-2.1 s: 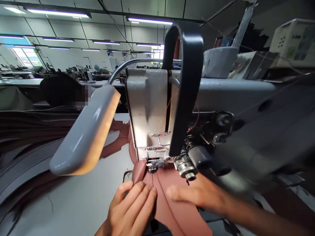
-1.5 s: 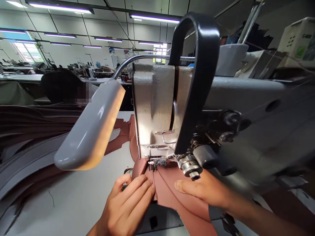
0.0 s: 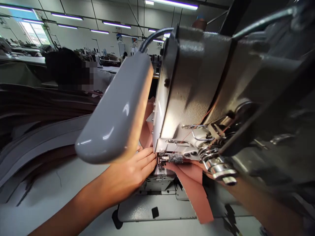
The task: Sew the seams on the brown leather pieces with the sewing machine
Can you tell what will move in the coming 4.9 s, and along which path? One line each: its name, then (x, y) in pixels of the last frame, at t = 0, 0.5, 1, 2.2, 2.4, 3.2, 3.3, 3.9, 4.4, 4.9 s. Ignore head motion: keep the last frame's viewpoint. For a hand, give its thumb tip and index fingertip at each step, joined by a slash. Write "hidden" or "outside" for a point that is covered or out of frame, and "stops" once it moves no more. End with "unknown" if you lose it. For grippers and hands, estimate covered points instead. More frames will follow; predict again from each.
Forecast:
brown leather piece with seam: (182, 172) (174, 173) (159, 157) (156, 154) (155, 154) (149, 143) (149, 142) (176, 166) (183, 171) (144, 114)
left hand: (145, 167)/(158, 162) (148, 167)/(159, 164) (146, 167)/(157, 163) (137, 167)/(140, 177) (136, 165)/(141, 174) (138, 165)/(146, 169) (141, 164)/(150, 166) (143, 163)/(154, 161) (152, 174)/(155, 152) (158, 174)/(159, 153)

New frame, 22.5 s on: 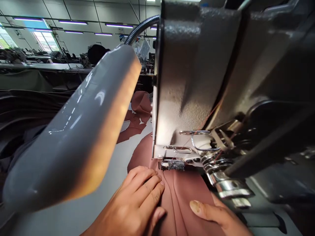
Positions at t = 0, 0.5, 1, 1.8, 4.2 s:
brown leather piece with seam: (175, 190) (171, 190) (177, 189) (175, 193) (160, 186)
left hand: (160, 203)/(168, 190) (155, 223)/(163, 185) (157, 196)/(168, 188) (158, 205)/(166, 194) (146, 225)/(160, 207)

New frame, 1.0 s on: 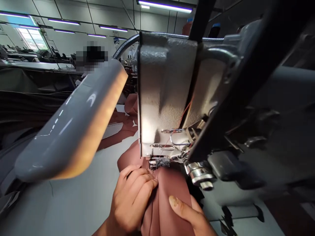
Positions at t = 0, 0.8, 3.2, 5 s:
brown leather piece with seam: (165, 187) (164, 190) (150, 186) (161, 172)
left hand: (146, 194)/(157, 187) (146, 201)/(155, 191) (134, 221)/(149, 205) (140, 171)/(150, 172)
right hand: (174, 195)/(165, 182) (174, 199)/(172, 181) (177, 192)/(178, 178) unknown

